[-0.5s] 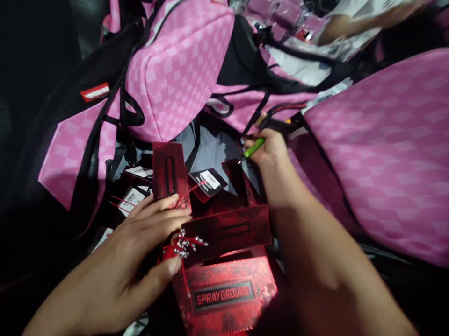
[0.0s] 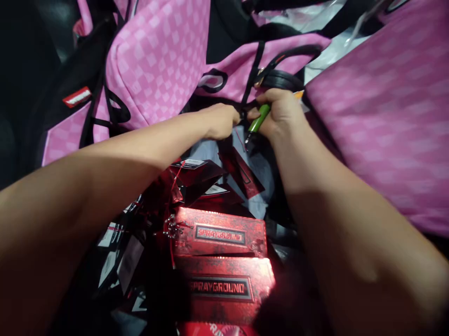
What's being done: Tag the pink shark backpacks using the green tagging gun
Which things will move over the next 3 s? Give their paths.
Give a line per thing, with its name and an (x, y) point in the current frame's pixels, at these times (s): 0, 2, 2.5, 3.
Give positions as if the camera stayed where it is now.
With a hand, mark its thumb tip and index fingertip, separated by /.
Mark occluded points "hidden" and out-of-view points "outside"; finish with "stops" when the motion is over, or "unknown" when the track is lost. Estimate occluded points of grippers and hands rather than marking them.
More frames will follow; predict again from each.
green pen-shaped tagging tool: (258, 120) hidden (266, 134) hidden
bunch of red hang tags: (210, 247) (192, 273) (207, 261) (198, 289)
single red hang tag: (242, 173) (242, 173) (242, 157) hidden

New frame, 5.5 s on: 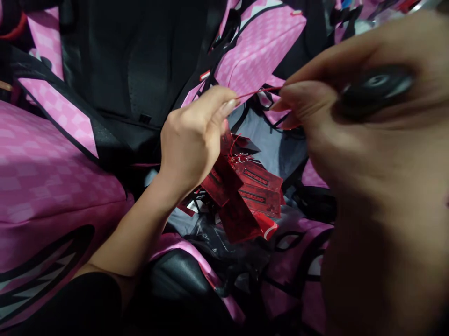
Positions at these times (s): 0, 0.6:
green pen-shaped tagging tool: (372, 91) (252, 159)
left hand: (226, 105)/(232, 109) (227, 163)/(238, 152)
right hand: (280, 97)/(282, 82) (231, 158)/(233, 156)

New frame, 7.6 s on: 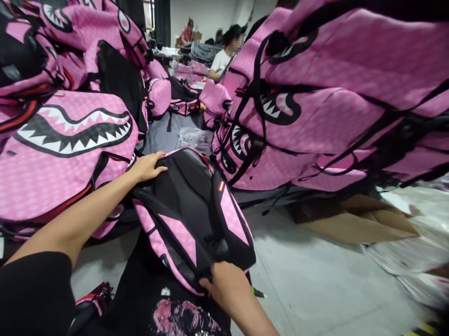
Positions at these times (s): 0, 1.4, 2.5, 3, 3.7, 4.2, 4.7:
green pen-shaped tagging tool: (256, 292) hidden (246, 207) (237, 199) (229, 185) (198, 167) (201, 165)
pink shark backpack: (193, 219) (194, 206) (181, 187) (182, 188) (192, 190) (185, 199) (183, 200)
left hand: (167, 169)/(168, 155) (206, 184)/(202, 178) (205, 193)/(206, 196) (204, 193)/(205, 196) (204, 190)/(208, 190) (184, 157)/(176, 151) (180, 156)/(175, 151)
right hand: (205, 277)/(212, 281) (219, 209)/(223, 212) (250, 195)/(239, 200) (228, 192)/(226, 197) (224, 176)/(218, 171) (198, 166)/(192, 166) (202, 164)/(197, 166)

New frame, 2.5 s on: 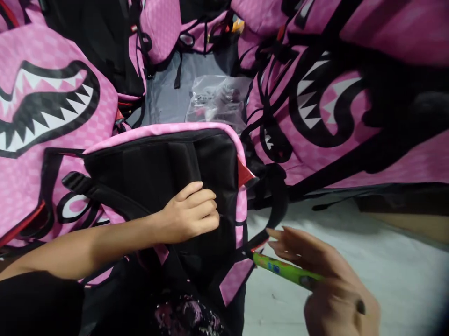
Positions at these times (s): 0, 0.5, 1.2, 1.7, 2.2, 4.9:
green pen-shaped tagging tool: (298, 275) (277, 253) (262, 223) (207, 158) (210, 156) hidden
pink shark backpack: (172, 201) (174, 200) (189, 215) (178, 215) (174, 218) (88, 213)
left hand: (212, 211)/(213, 217) (211, 212)/(212, 216) (208, 212)/(215, 213) (180, 143)/(166, 133) (173, 143)/(164, 133) (122, 204)/(102, 170)
right hand: (322, 264)/(282, 236) (257, 231)/(252, 234) (253, 198)/(239, 184) (206, 156)/(197, 155) (213, 155)/(203, 156) unknown

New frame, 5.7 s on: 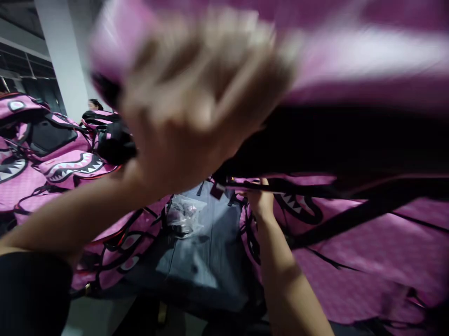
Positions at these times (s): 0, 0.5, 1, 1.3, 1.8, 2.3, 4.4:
green pen-shaped tagging tool: hidden (233, 303) (221, 210) (212, 222) (195, 243) (173, 271) (162, 250)
pink shark backpack: (281, 98) (212, 190) (213, 192) (219, 196) stops
pink shark backpack: (116, 219) (116, 219) (116, 219) (116, 219) (126, 205) (134, 196) hidden
clear plastic bag of fasteners: (184, 217) (184, 217) (182, 235) (178, 221) (180, 227) (181, 202) (181, 202)
right hand: (244, 180)/(241, 180) (218, 283)/(220, 286) (207, 199)/(206, 189) (215, 204)/(217, 203) (173, 247)/(174, 236) (168, 266)/(168, 259) (173, 227)/(170, 229)

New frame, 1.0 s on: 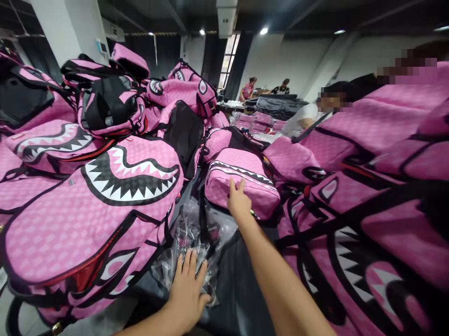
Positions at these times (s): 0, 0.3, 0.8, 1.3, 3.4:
green pen-shaped tagging tool: (253, 214) (239, 232) (213, 264) (179, 307) (156, 307)
pink shark backpack: (98, 215) (98, 215) (112, 204) (106, 205) hidden
clear plastic bag of fasteners: (193, 245) (188, 231) (191, 233) (194, 199) (194, 199)
left hand: (214, 292)/(206, 259) (215, 276)/(207, 243) (125, 231)/(116, 209) (68, 178)/(75, 185) unknown
right hand: (232, 194)/(231, 179) (244, 201)/(245, 198) (181, 260)/(183, 242) (171, 303)/(172, 283) (178, 263)/(173, 257)

